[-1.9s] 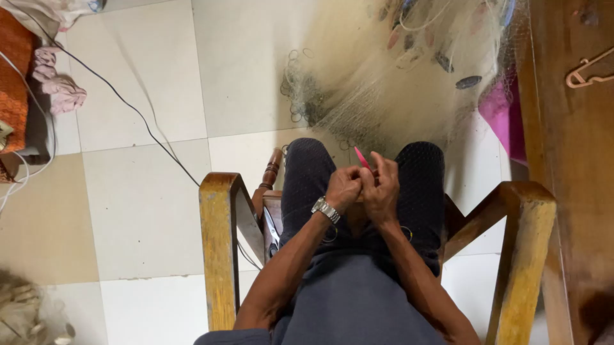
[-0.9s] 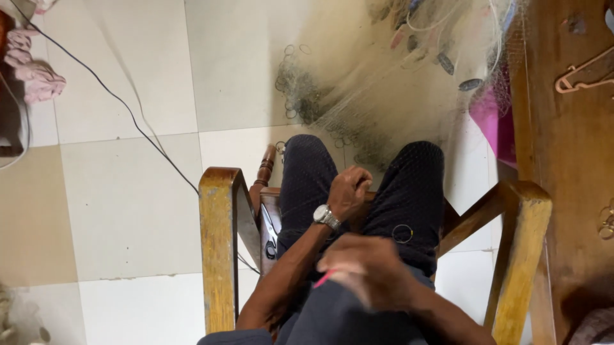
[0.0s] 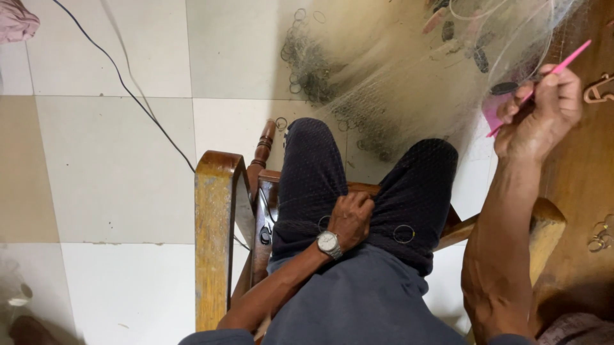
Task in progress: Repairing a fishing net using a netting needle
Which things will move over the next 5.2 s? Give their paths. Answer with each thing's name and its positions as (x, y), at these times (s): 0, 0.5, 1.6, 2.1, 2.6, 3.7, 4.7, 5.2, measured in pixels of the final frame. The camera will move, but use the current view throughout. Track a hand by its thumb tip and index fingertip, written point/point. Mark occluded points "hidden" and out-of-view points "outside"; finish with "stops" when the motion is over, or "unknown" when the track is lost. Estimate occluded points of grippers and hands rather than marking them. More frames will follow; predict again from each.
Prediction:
pink netting needle: (539, 88) (513, 56) (460, 91) (296, 258) (409, 169) (374, 173) (378, 173) (370, 170)
left hand: (367, 211)/(370, 207) (368, 213)/(369, 213) (370, 192)/(368, 195) (386, 179)/(384, 182) (369, 168)/(371, 167) (364, 174)/(368, 172) (367, 174)/(369, 171) (364, 174)/(366, 174)
right hand: (550, 72)/(545, 73) (520, 38)/(516, 43) (461, 100)/(447, 91) (314, 249)/(289, 243) (421, 173)/(416, 170) (384, 175)/(382, 167) (389, 185)/(393, 177) (390, 176)/(387, 167)

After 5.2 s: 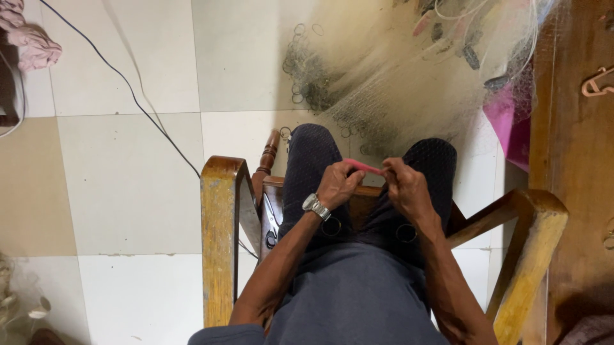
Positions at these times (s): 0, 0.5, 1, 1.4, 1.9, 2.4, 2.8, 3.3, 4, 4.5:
pink netting needle: (367, 169) (363, 192) (375, 197) (518, 177) (542, 105) (562, 123) (572, 176) (423, 170) (408, 174) (387, 173)
translucent fishing net: (401, 84) (402, 85) (403, 84) (400, 85) (397, 84) (405, 87) (408, 101) (408, 102) (411, 103) (413, 103)
left hand: (361, 173)/(363, 174) (364, 176)/(366, 177) (364, 174)/(366, 175) (360, 172)/(362, 177) (361, 198)/(360, 195) (367, 191)/(374, 182) (378, 184)/(386, 172) (382, 185)/(385, 176) (374, 191)/(376, 190) (382, 200)/(381, 199)
right hand: (387, 174)/(383, 165) (367, 187)/(362, 177) (365, 192)/(364, 184) (511, 175)/(486, 175) (579, 92)/(540, 80) (567, 121)/(543, 112) (589, 174)/(570, 155) (436, 171)/(432, 170) (417, 170)/(414, 171) (394, 174)/(391, 168)

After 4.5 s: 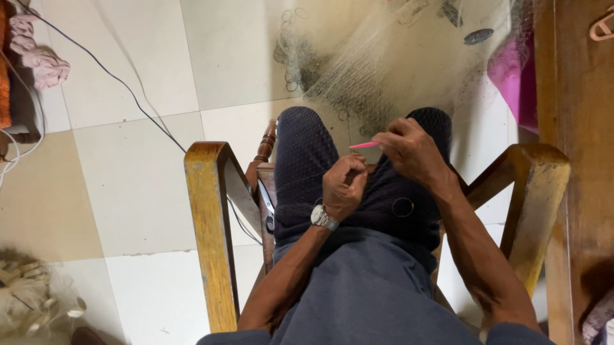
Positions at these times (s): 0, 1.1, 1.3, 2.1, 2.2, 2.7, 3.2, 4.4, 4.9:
pink netting needle: (371, 145) (368, 173) (365, 178) (364, 224) (364, 226) (349, 257) (384, 234) (385, 246) (372, 256)
translucent fishing net: (386, 65) (386, 64) (385, 62) (391, 59) (393, 63) (386, 86) (391, 88) (398, 92) (397, 93)
left hand: (366, 171)/(364, 170) (370, 171)/(368, 171) (372, 172)/(367, 170) (362, 164)/(363, 159) (361, 165)/(364, 160) (361, 164)/(365, 162) (372, 165)/(374, 153) (374, 155)/(375, 145) (374, 155)/(377, 142)
right hand: (379, 144)/(376, 138) (370, 164)/(371, 165) (357, 181)/(357, 186) (372, 221)/(361, 219) (373, 226)/(363, 222) (360, 257)/(348, 248) (388, 239)/(378, 229) (387, 250)/(381, 239) (377, 258)/(368, 249)

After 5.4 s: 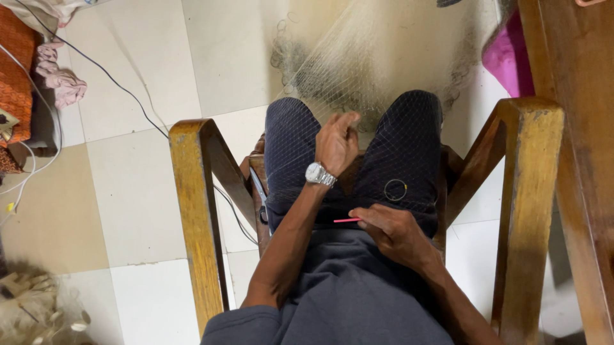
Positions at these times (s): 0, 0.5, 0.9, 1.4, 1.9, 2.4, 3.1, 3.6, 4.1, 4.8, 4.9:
pink netting needle: (353, 220) (347, 228) (330, 225) (264, 221) (376, 117) (367, 124) (339, 104) (359, 185) (277, 194) (373, 129) (373, 127)
translucent fishing net: (376, 61) (373, 62) (375, 60) (367, 58) (353, 49) (352, 46) (355, 49) (355, 46) (357, 44) (363, 43) (364, 45)
left hand: (352, 134)/(358, 121) (353, 132)/(355, 125) (361, 131)/(360, 125) (354, 123)/(354, 122) (350, 122)/(351, 118) (350, 120)/(349, 116) (350, 119)/(351, 123) (351, 124)/(354, 125) (356, 125)/(353, 123) (349, 112)/(351, 116) (350, 111)/(353, 116)
right hand: (360, 221)/(352, 213) (352, 230)/(344, 220) (337, 229)/(331, 219) (267, 225)/(262, 225) (388, 119)/(383, 117) (378, 128)/(374, 123) (344, 112)/(343, 105) (348, 193)/(338, 191) (282, 196)/(277, 197) (383, 132)/(379, 125) (385, 129)/(379, 123)

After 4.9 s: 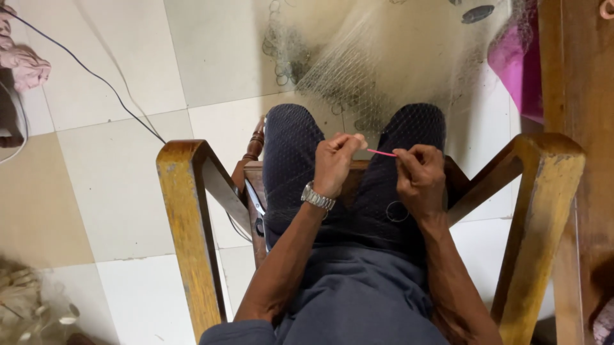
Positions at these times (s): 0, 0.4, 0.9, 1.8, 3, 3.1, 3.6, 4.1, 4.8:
pink netting needle: (387, 153) (386, 148) (357, 141) (274, 324) (420, 161) (416, 157) (390, 151) (380, 153) (361, 163)
translucent fishing net: (382, 62) (384, 63) (383, 62) (382, 65) (386, 62) (386, 62) (362, 64) (354, 65) (351, 66)
left hand: (364, 139)/(368, 144) (365, 137)/(369, 143) (361, 148)/(363, 145) (359, 151)/(366, 157) (341, 270)/(361, 267) (339, 204)/(346, 194) (367, 191)/(366, 175) (367, 197)/(368, 180) (367, 199)/(368, 183)
right hand: (399, 156)/(394, 151) (397, 151)/(394, 148) (373, 141)/(374, 130) (286, 323)/(279, 316) (430, 167)/(424, 159) (428, 162)/(423, 154) (402, 155)/(399, 151) (391, 155)/(387, 150) (370, 162)/(362, 160)

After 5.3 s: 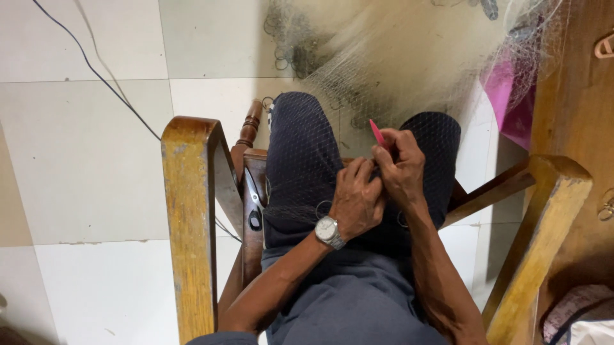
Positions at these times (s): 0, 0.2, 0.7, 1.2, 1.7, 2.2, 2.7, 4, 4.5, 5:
pink netting needle: (379, 136) (398, 138) (555, 111) (565, 109) (328, 220) (435, 123) (407, 164) (390, 143) (380, 126) (465, 126)
translucent fishing net: (389, 59) (390, 62) (398, 65) (402, 64) (412, 67) (408, 61) stops
left hand: (381, 196)/(377, 192) (384, 196)/(384, 187) (388, 191)/(385, 182) (387, 159)/(386, 161) (387, 163)/(388, 162) (386, 158)/(392, 156) (386, 155)/(387, 152) (384, 156)/(383, 151) (380, 153)/(388, 150) (388, 154)/(388, 153)
right hand: (376, 146)/(381, 132) (389, 142)/(391, 143) (573, 102)/(561, 96) (578, 98)/(566, 97) (343, 221)/(333, 218) (445, 132)/(443, 124) (415, 172)/(414, 164) (401, 152)/(403, 145) (380, 135)/(382, 129) (464, 115)/(457, 122)

